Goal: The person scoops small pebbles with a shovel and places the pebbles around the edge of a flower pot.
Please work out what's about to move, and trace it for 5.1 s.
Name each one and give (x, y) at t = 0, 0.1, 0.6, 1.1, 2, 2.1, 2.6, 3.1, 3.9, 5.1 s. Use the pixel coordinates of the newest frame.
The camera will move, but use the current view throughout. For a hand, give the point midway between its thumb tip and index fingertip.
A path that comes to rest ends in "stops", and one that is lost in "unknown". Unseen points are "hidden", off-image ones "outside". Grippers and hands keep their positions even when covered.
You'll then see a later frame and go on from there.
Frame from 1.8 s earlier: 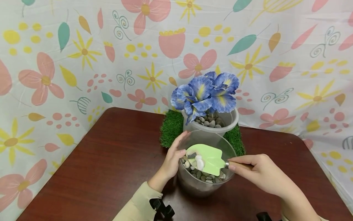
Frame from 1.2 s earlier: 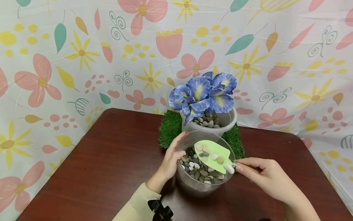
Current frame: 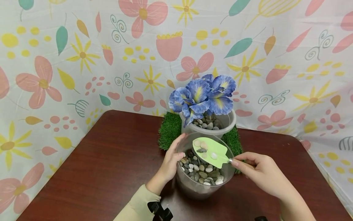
small green shovel with wooden handle: (220, 157) (220, 156) (219, 152) (220, 141) (219, 135) (219, 134) (220, 131) (220, 131) (219, 127) (220, 128)
scoop of small pebbles: (204, 149) (204, 149) (203, 144) (205, 133) (206, 127) (206, 126) (207, 122) (207, 121) (208, 119) hidden
right hand: (239, 163) (239, 163) (238, 158) (238, 148) (237, 146) (237, 145) (237, 141) (238, 142) (238, 137) (238, 138)

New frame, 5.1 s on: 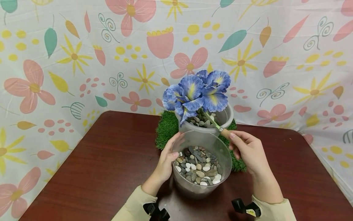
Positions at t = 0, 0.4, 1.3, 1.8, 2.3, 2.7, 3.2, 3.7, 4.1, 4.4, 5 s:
small green shovel with wooden handle: (216, 125) (216, 124) (213, 128) (214, 130) (213, 133) (212, 133) (212, 138) (209, 148) (208, 156) (207, 163) (207, 157)
right hand: (235, 135) (235, 135) (233, 138) (234, 136) (238, 138) (237, 138) (237, 142) (231, 151) (224, 159) (224, 165) (224, 162)

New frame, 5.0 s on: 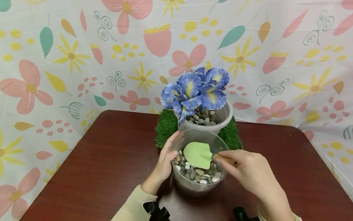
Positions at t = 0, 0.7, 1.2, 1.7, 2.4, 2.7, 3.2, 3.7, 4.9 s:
small green shovel with wooden handle: (206, 156) (205, 165) (209, 154) (208, 159) (212, 154) (212, 155) (207, 161) (212, 161) (203, 164)
right hand: (223, 160) (222, 167) (226, 160) (225, 164) (229, 159) (229, 162) (224, 165) (229, 167) (223, 168)

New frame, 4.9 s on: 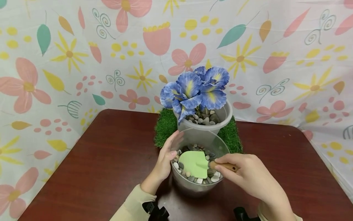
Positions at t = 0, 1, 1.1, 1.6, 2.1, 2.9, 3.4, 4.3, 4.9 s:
small green shovel with wooden handle: (202, 164) (207, 168) (207, 167) (209, 165) (206, 164) (203, 156) (202, 162) (207, 167) (208, 167)
right hand: (222, 168) (230, 166) (232, 165) (235, 162) (229, 162) (219, 162) (219, 167) (227, 165) (233, 159)

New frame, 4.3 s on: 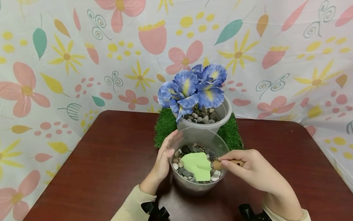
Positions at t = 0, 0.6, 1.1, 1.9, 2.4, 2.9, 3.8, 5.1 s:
small green shovel with wooden handle: (205, 166) (207, 166) (207, 164) (211, 156) (215, 148) (219, 135) (220, 127) (221, 128)
scoop of small pebbles: hidden (188, 171) (186, 167) (190, 158) (192, 146) (198, 129) (203, 120) (203, 121)
right hand: (225, 164) (232, 158) (232, 153) (239, 147) (242, 141) (247, 135) (248, 130) (250, 136)

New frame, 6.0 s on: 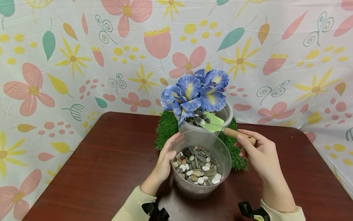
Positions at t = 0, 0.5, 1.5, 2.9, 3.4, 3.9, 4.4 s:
small green shovel with wooden handle: (218, 126) (219, 125) (219, 124) (219, 130) (219, 140) (220, 149) (219, 153)
right hand: (244, 134) (246, 133) (245, 132) (250, 134) (254, 131) (245, 133) unknown

